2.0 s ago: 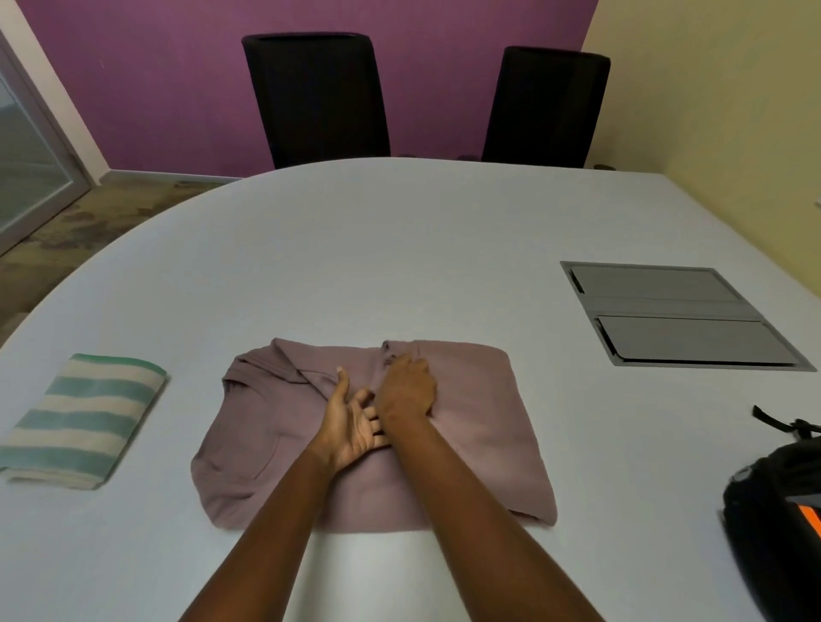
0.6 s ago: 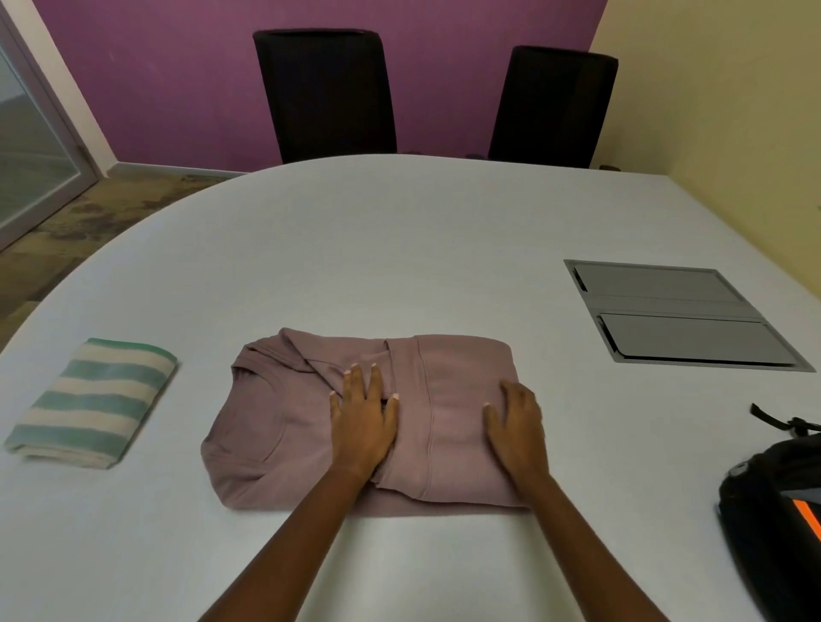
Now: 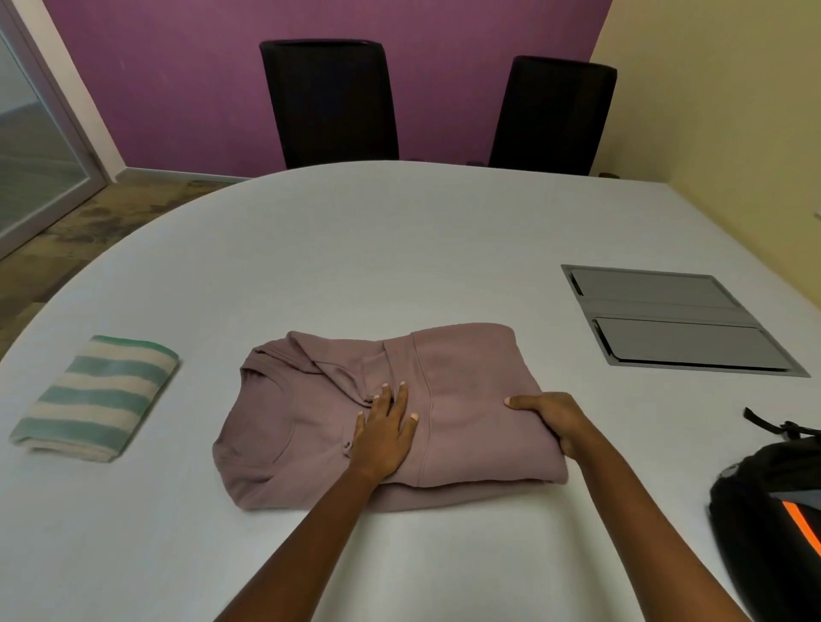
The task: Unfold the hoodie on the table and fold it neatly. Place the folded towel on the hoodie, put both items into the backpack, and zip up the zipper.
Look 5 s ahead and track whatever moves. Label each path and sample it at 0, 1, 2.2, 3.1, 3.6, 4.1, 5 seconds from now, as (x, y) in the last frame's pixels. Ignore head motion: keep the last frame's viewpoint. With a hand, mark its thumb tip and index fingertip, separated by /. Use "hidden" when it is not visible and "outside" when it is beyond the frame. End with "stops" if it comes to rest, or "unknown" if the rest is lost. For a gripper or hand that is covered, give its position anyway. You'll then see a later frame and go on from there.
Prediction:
mauve hoodie: (391, 418) (373, 408) (360, 425) (370, 449) (370, 446) (364, 423) (364, 430)
left hand: (411, 411)/(399, 377) (348, 392)/(361, 396) (368, 415)/(342, 385) (389, 460)/(356, 421) (371, 460)/(348, 439) (356, 433)/(346, 424) (121, 374)/(117, 383)
right hand: (505, 409)/(513, 409) (301, 376)/(340, 353) (374, 428)/(408, 384) (391, 474)/(412, 442) (374, 450)/(409, 392) (362, 430)/(408, 379) (141, 401)/(188, 382)

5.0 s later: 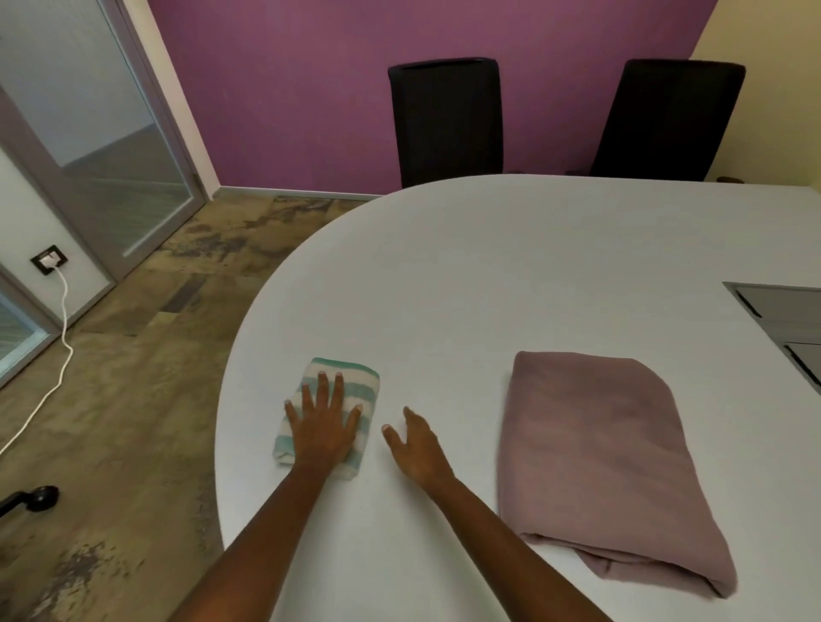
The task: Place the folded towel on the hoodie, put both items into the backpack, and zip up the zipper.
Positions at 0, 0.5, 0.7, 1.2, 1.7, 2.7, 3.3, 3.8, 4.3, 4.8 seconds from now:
mauve hoodie: (605, 462) (605, 462) (605, 462) (605, 462) (605, 462) (605, 462) (594, 466) (547, 466) (414, 432) (395, 438)
green and white striped towel: (330, 415) (339, 415) (368, 413) (493, 385) (619, 434) (628, 447) (604, 443) (559, 436) (431, 405) (404, 415)
left hand: (357, 397)/(336, 403) (313, 419)/(299, 425) (343, 417)/(337, 426) (456, 383)/(463, 387) (587, 426)/(574, 424) (636, 439)/(590, 389) (542, 428)/(520, 442) (500, 430)/(493, 436) (371, 397)/(369, 401) (342, 397)/(336, 411)
right hand: (385, 425)/(407, 405) (355, 433)/(359, 448) (382, 431)/(385, 429) (518, 424)/(504, 396) (657, 469)/(665, 431) (636, 432)/(652, 398) (661, 442)/(645, 455) (622, 459)/(593, 451) (480, 424)/(473, 418) (448, 425)/(462, 422)

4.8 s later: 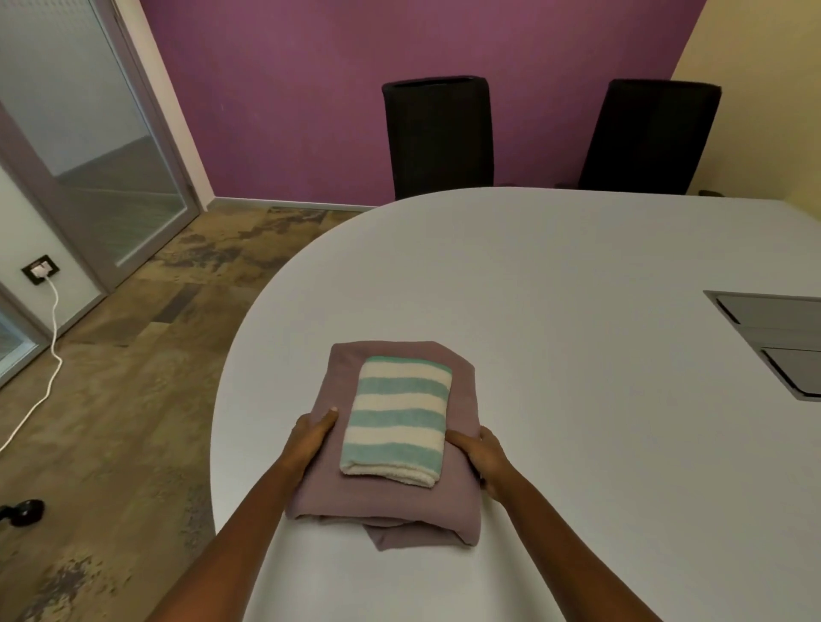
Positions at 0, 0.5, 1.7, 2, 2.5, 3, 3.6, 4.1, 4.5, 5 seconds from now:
green and white striped towel: (398, 419) (384, 403) stops
left hand: (338, 402)/(332, 417) (452, 443)/(438, 415) outside unknown
right hand: (440, 429)/(454, 427) (490, 470)/(503, 444) outside outside outside outside outside outside outside outside

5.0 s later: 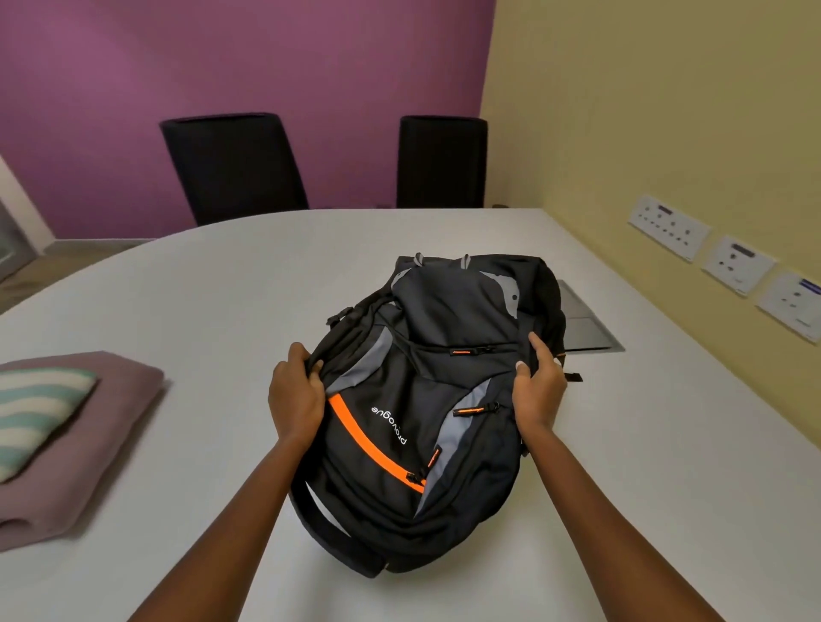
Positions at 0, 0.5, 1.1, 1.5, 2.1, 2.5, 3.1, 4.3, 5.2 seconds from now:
black backpack with orange stripe: (430, 404) (318, 417) (327, 418) (330, 413) (330, 413) (331, 406) (337, 412) (342, 408) (353, 394)
left hand: (309, 360)/(308, 367) (206, 414)/(203, 422) (234, 452)/(228, 449) (277, 479)/(256, 440) (382, 435)/(379, 416) (414, 400)/(401, 428) (412, 425)/(402, 426) (434, 404)/(416, 406) (447, 441)/(430, 450)
right hand: (520, 365)/(532, 335) (392, 350)/(395, 326) (345, 425)/(361, 405) (316, 458)/(356, 433) (426, 439)/(451, 420) (416, 432)/(412, 441) (449, 446)/(446, 436) (430, 487)/(442, 465) (441, 516)/(453, 499)

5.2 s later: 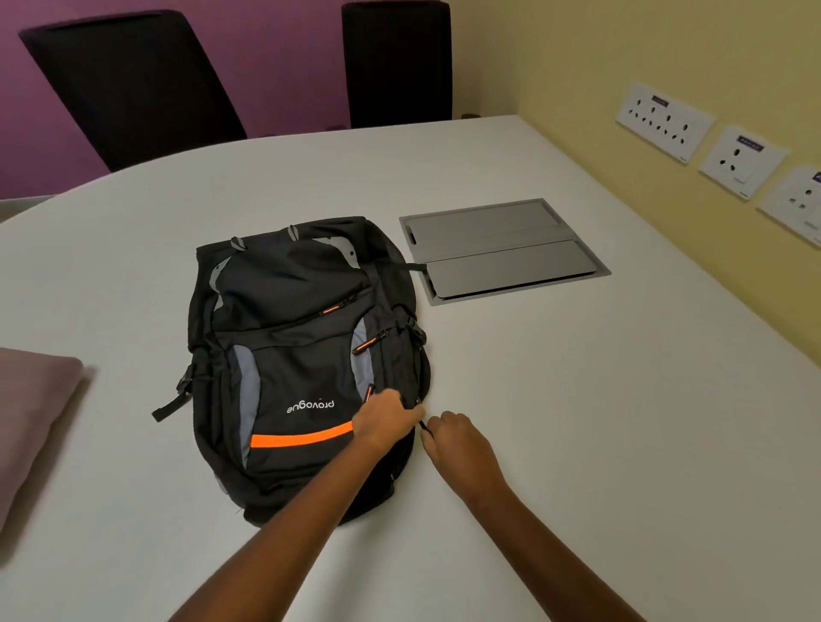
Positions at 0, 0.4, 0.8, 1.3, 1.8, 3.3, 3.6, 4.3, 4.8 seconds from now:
black backpack with orange stripe: (305, 364) (300, 367) (294, 370) (269, 385) (258, 399) (279, 392) (280, 390) (266, 385) (250, 377)
left hand: (420, 404)/(401, 417) (404, 390)/(391, 392) (406, 424)/(390, 428) (354, 466)/(337, 478) (255, 526)/(235, 531) (156, 493)/(153, 494) (140, 479)/(138, 482) (104, 399)/(108, 401) (57, 412)/(73, 405)
right hand: (420, 483)/(431, 467) (408, 448)/(417, 445) unknown

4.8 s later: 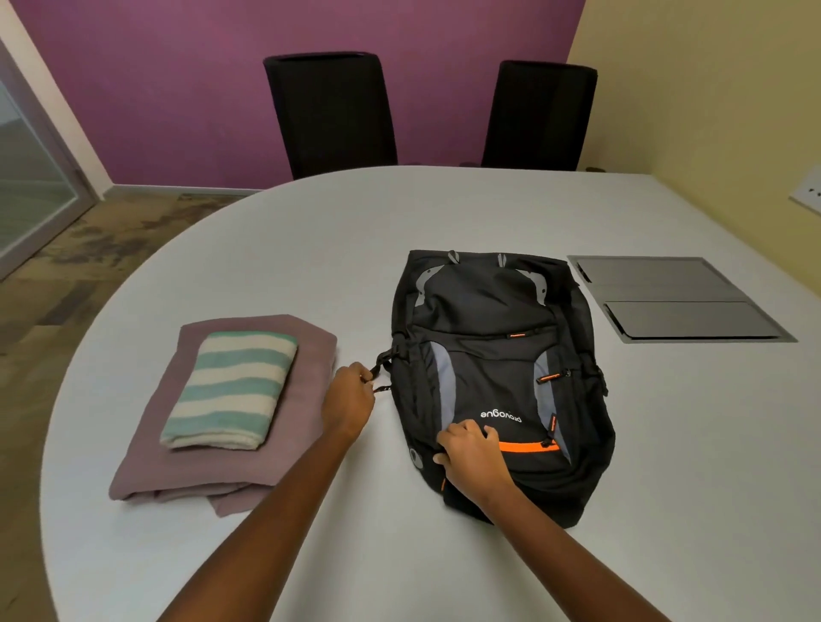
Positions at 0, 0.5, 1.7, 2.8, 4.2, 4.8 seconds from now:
mauve hoodie: (231, 410) (231, 410) (279, 431) (341, 448) (348, 439) (359, 423)
green and white striped towel: (232, 390) (232, 390) (269, 403) (340, 429) (336, 421) (343, 387)
left hand: (361, 380)/(366, 377) (260, 349)/(244, 328) (241, 399)/(207, 404) (317, 441)/(238, 467) (339, 438)/(277, 476) (335, 410)/(277, 451)
right hand: (434, 467)/(441, 449) (321, 399)/(356, 377) (286, 420)/(289, 429) (409, 468)/(450, 484) (350, 455)/(375, 474) (368, 430)/(393, 438)

